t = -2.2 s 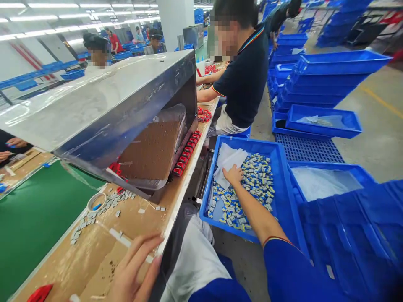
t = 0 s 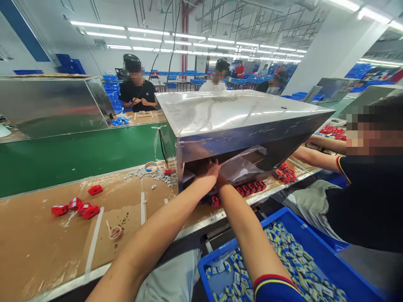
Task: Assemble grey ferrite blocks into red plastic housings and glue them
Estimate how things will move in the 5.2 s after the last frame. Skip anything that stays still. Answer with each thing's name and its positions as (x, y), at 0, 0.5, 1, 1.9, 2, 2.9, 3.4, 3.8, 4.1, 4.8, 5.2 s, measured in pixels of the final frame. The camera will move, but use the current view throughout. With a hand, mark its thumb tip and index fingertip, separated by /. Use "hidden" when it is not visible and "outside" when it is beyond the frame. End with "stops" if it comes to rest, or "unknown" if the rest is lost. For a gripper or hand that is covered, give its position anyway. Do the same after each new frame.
red plastic housing: (59, 210) (59, 210) (59, 210) (62, 213) (53, 218) (89, 255) (79, 253) (67, 259) (64, 259) (93, 258) (91, 258)
thin wooden glue stick: hidden hidden hidden (126, 235) (126, 235) (128, 232) (125, 232) (125, 232) (124, 232) (104, 248) (99, 251)

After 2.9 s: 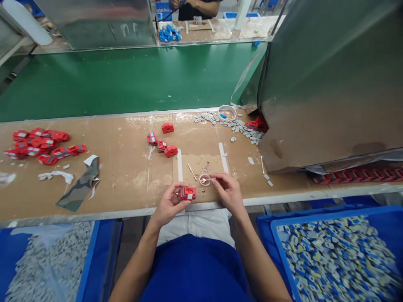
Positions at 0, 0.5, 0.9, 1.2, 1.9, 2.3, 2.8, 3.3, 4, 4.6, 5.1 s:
red plastic housing: (187, 194) (179, 190) (176, 196) (175, 196) (187, 196) (186, 196) (185, 195) (184, 194) (180, 197) (181, 214) (180, 213)
thin wooden glue stick: (210, 179) (208, 179) (209, 179) (209, 179) (201, 191) (197, 193) (200, 192) (209, 183) stops
small grey ferrite block: hidden hidden hidden hidden hidden hidden hidden hidden (239, 136) (199, 206) (189, 210)
left hand: (190, 201)/(187, 188) (180, 200)/(176, 189) (169, 198)/(182, 191) (173, 200)/(183, 190) (189, 197)/(190, 192) (190, 198)/(191, 193) (189, 198)/(189, 191) (188, 198)/(187, 189) (186, 201)/(186, 187) (182, 216)/(189, 203) (182, 216)/(187, 202)
right hand: (210, 179)/(207, 178) (210, 179)/(208, 179) (212, 179)/(208, 178) (213, 179)/(210, 179) (208, 193)/(206, 194) (198, 195)/(197, 197) (206, 192)/(205, 193) (233, 156)/(229, 151) (239, 136)/(236, 139) (199, 209)/(199, 203) (188, 212)/(188, 210)

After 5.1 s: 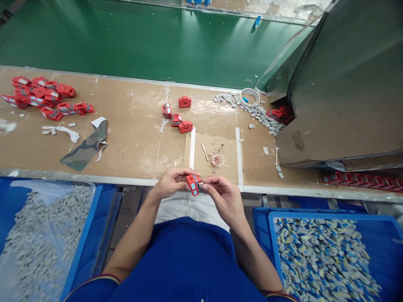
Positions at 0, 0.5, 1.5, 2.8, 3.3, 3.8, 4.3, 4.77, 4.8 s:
red plastic housing: (193, 185) (194, 181) (195, 182) (195, 190) (196, 191) (193, 192) (196, 195) (198, 219) (197, 221)
left hand: (193, 188)/(198, 177) (195, 183)/(198, 175) (197, 186)/(196, 179) (198, 196)/(202, 188) (197, 196)/(205, 187) (195, 195)/(203, 188) (194, 207)/(197, 192) (190, 224)/(193, 228) (191, 225)/(192, 230)
right hand: (201, 185)/(200, 184) (204, 184)/(198, 185) (203, 179)/(200, 184) (200, 194)/(205, 199) (203, 191)/(203, 199) (201, 190)/(203, 199) (198, 204)/(197, 188) (195, 228)/(195, 213) (195, 230)/(194, 216)

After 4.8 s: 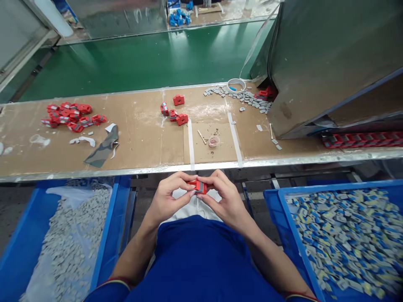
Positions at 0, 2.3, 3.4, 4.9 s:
red plastic housing: (198, 186) (348, 146) hidden hidden
red plastic housing: (174, 115) hidden (191, 155) (196, 158)
thin wooden glue stick: (217, 143) (217, 143) (217, 139) (203, 145)
right hand: (198, 194)/(196, 181) (345, 140)/(345, 143) (220, 140)/(215, 140) (208, 146)/(208, 147)

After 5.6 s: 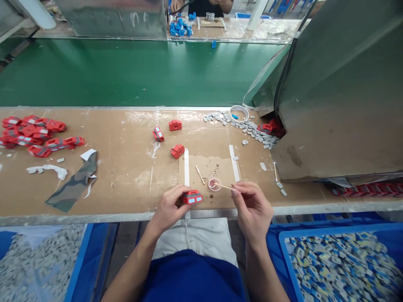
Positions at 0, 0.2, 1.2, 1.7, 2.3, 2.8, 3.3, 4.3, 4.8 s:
red plastic housing: (191, 198) (191, 197) (190, 197) (190, 201) (189, 210) (190, 210) (191, 207) (194, 221) (193, 213)
small grey ferrite block: hidden hidden (250, 138) (253, 161) (202, 210) (197, 207) (197, 205) (199, 218) hidden
left hand: (191, 200)/(195, 195) (191, 199)/(194, 195) (192, 199)/(193, 194) (190, 202)/(195, 189) (189, 215)/(193, 200) (192, 214)/(196, 199) (190, 206)/(196, 199) (192, 218)/(202, 216) (190, 213)/(195, 211)
right hand: (230, 189)/(228, 191) (223, 187)/(220, 184) (252, 141)/(247, 140) (257, 162)/(250, 162) (203, 210)/(199, 211) (197, 205)/(198, 212) (200, 207)/(195, 212) (196, 222)/(204, 230) (196, 220)/(196, 205)

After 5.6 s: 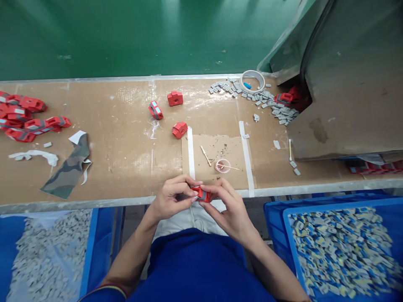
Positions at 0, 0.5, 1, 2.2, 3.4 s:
red plastic housing: (202, 194) (202, 188) (200, 193) (365, 167) hidden
red plastic housing: (180, 130) (180, 130) (180, 130) (157, 163) (191, 180)
left hand: (195, 198)/(195, 201) (197, 198)/(202, 179) (199, 199)/(207, 185) (161, 162)/(156, 156) (191, 185)/(194, 177)
right hand: (202, 200)/(199, 189) (203, 197)/(207, 186) (207, 196)/(205, 199) (360, 162)/(353, 163) (237, 164)/(234, 163)

